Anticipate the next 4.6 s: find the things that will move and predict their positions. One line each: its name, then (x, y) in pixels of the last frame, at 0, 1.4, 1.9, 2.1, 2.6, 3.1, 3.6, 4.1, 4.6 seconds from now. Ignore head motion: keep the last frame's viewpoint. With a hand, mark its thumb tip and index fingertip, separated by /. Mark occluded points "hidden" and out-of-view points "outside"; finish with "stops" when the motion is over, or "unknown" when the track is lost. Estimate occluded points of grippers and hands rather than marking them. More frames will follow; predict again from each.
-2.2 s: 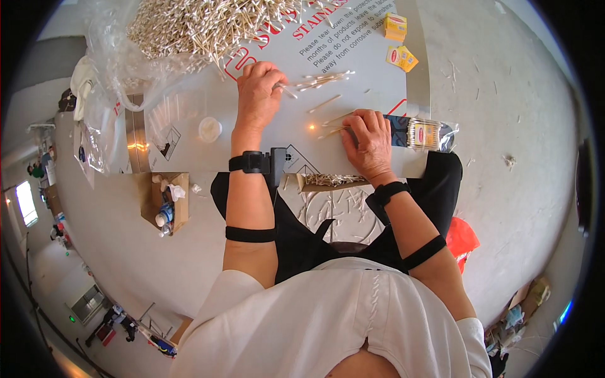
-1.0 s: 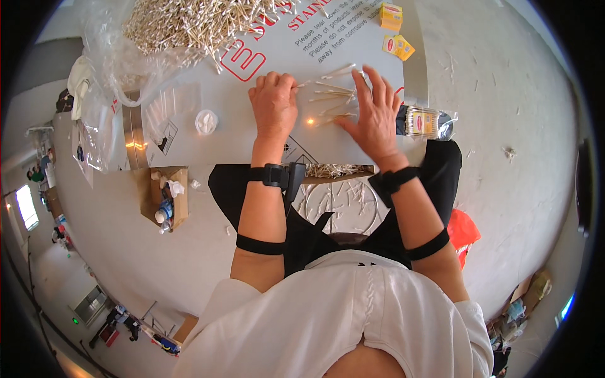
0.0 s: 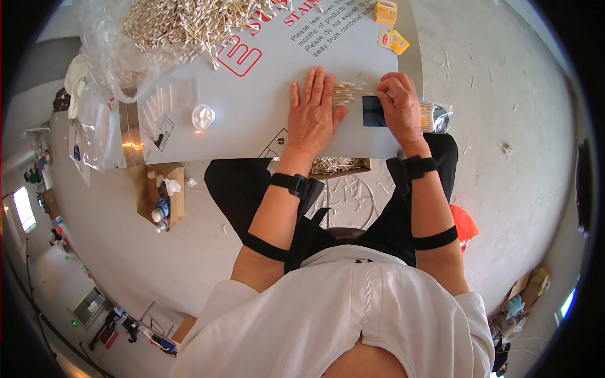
bunch of cotton swabs: (340, 93) (344, 96) (346, 95) (344, 95) (355, 108) (356, 106) stops
left hand: (342, 107)/(329, 75) (318, 85)/(302, 60) (322, 74)/(322, 53) (324, 75)/(323, 54) (361, 128)/(350, 86) (328, 80)/(321, 58) (346, 96)/(329, 65) (362, 129)/(350, 88) (340, 107)/(341, 107)
right hand: (377, 93)/(379, 90) (377, 80)/(369, 67) (370, 70)/(374, 59) (352, 79)/(347, 76) (386, 92)/(383, 84) (377, 87)/(373, 71) (400, 90)/(390, 75) (398, 96)/(390, 80) (366, 123)/(369, 117)

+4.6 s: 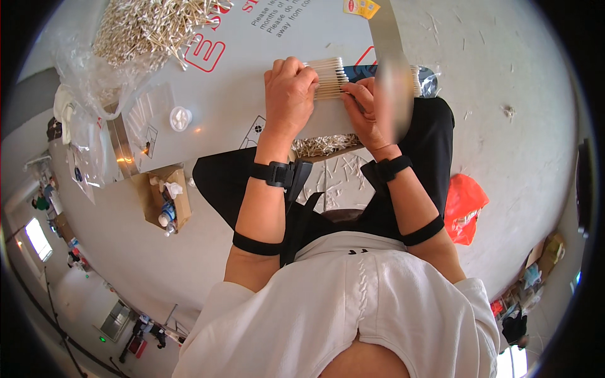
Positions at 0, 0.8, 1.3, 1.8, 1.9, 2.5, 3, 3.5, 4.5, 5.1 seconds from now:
left hand: (314, 84)/(315, 85) (310, 118)/(306, 115) (320, 77)/(316, 46) (349, 105)/(329, 62) (348, 101)/(327, 59) (339, 101)/(323, 63) (300, 67)/(289, 43) (310, 100)/(280, 68) unknown
right hand: (345, 97)/(346, 90) (345, 94)/(345, 88) (351, 99)/(355, 86) (357, 95)/(359, 85) (358, 96)/(360, 85) (360, 90)/(360, 81) (352, 62)/(346, 45) (365, 75)/(363, 59) (355, 96)/(352, 91) (355, 95)/(351, 90)

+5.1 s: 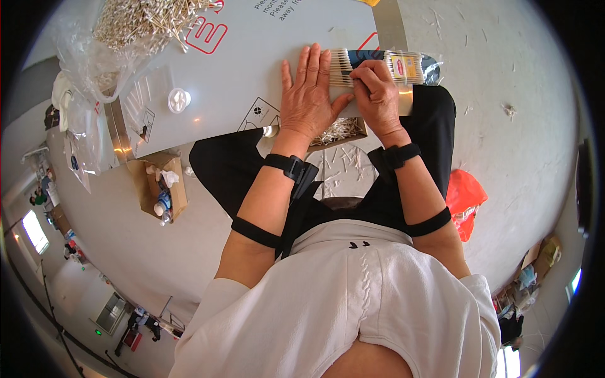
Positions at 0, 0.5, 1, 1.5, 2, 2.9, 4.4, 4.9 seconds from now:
bunch of cotton swabs: (335, 68) (334, 68) (334, 68) (335, 67) (334, 67) (334, 67) (355, 64) (356, 66)
flat dark metal strip: (365, 57) (365, 57) (365, 57) (365, 57) (352, 63) (354, 68) (389, 65) (389, 65)
right hand: (357, 80)/(353, 75) (356, 78)/(352, 68) (353, 75)/(349, 67) (352, 74)/(350, 63) (349, 74)/(349, 55) (355, 81)/(347, 53) (393, 78)/(407, 47) (370, 48)/(366, 32)

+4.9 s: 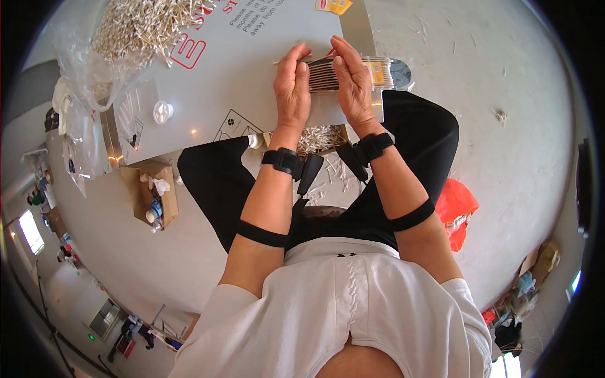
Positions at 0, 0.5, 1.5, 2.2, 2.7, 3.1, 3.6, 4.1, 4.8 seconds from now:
bunch of cotton swabs: (321, 75) (322, 77) (319, 75) (320, 75) (325, 75) (323, 75) (326, 75) (327, 76) (339, 73)
left hand: (305, 62)/(305, 45) (315, 97)/(317, 76) (294, 59)/(290, 45) (303, 91)/(305, 82) (323, 97)/(323, 93) (315, 81)/(310, 58) (343, 107)/(317, 66) (343, 111)/(316, 67) (368, 102)/(339, 63)
right hand: (336, 56)/(333, 40) (352, 60)/(347, 45) (333, 49)/(330, 36) (344, 101)/(345, 89) (345, 105)/(348, 102) (338, 96)/(343, 93) (353, 85)/(355, 70) (348, 89)/(352, 53) unknown

